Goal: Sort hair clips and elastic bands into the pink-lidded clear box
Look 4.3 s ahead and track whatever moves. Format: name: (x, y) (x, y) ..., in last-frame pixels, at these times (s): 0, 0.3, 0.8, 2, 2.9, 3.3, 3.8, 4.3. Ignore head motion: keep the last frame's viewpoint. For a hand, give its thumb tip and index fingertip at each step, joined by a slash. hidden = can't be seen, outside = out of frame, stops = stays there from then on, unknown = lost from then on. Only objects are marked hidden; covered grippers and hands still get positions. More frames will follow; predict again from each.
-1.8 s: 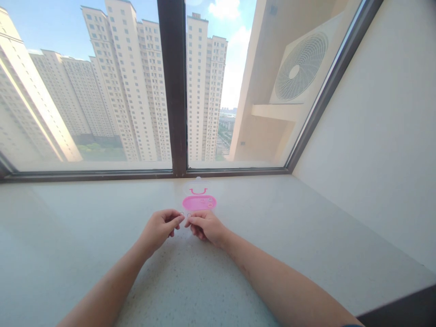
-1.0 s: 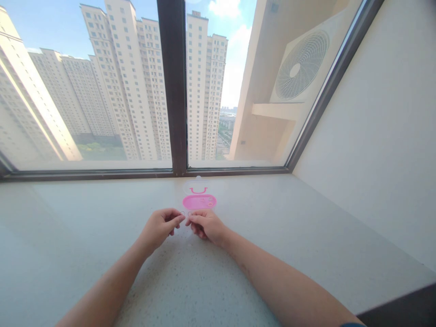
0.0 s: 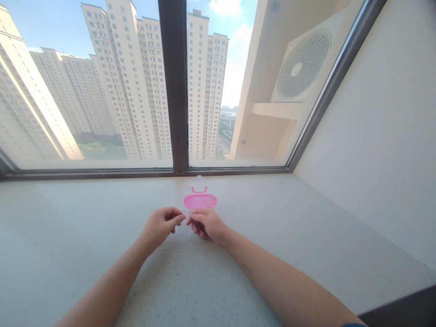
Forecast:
left hand: (187, 216)/(185, 221) (187, 217)/(185, 222) (187, 222)/(188, 227) (185, 218)/(184, 222) (187, 202)/(185, 207) (186, 187)/(179, 188) (169, 182)/(183, 183) (191, 200)/(186, 202)
right hand: (192, 215)/(189, 224) (192, 216)/(189, 224) (189, 223)/(189, 232) (188, 225)/(188, 233) (191, 219)/(188, 227) (215, 195)/(212, 193) unknown

